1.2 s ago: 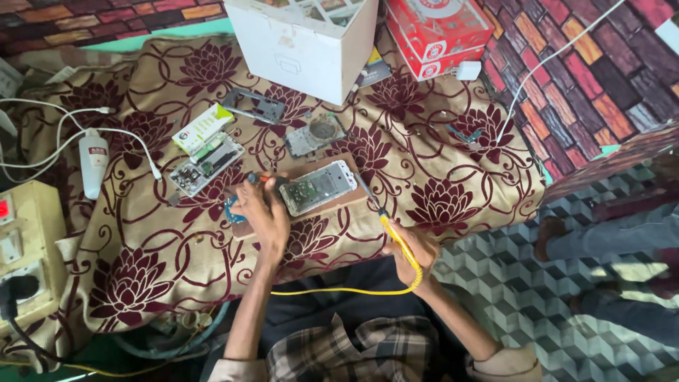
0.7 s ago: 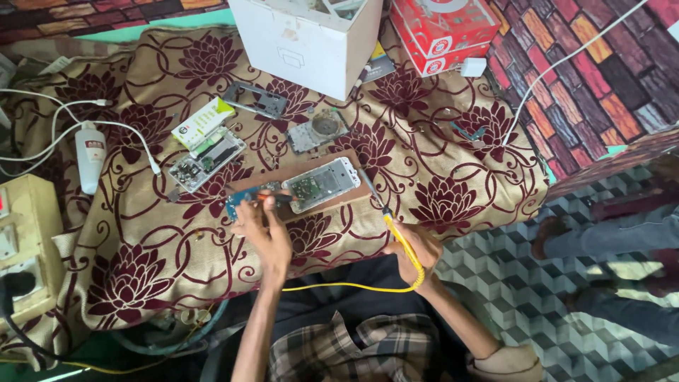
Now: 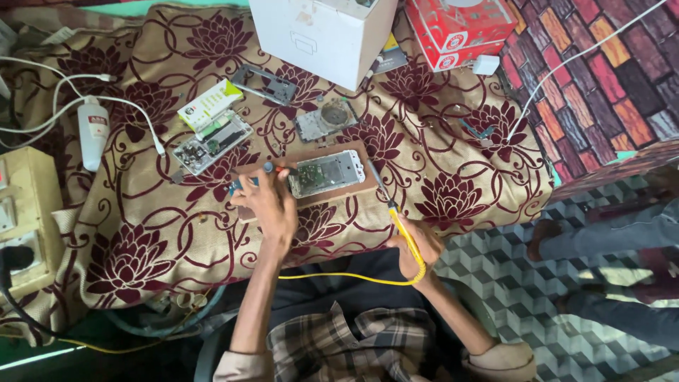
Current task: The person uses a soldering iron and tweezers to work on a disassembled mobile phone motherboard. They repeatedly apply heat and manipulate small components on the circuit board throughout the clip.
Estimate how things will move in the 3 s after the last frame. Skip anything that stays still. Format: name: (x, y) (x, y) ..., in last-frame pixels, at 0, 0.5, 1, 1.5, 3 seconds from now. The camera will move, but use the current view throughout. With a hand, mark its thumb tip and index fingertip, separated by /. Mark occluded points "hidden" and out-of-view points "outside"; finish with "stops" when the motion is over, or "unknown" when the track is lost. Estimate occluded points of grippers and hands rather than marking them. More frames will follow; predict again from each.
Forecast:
yellow soldering iron: (394, 211) (384, 216) (389, 217) (376, 128) (405, 149)
left hand: (279, 181)/(276, 171) (279, 170)/(275, 159) (278, 164)/(277, 161) (277, 166)/(275, 155) (275, 166)/(270, 157)
right hand: (391, 230)/(401, 214) (388, 230)/(391, 216) (395, 226)/(398, 213) (386, 136)/(385, 123) (434, 151)/(414, 153)

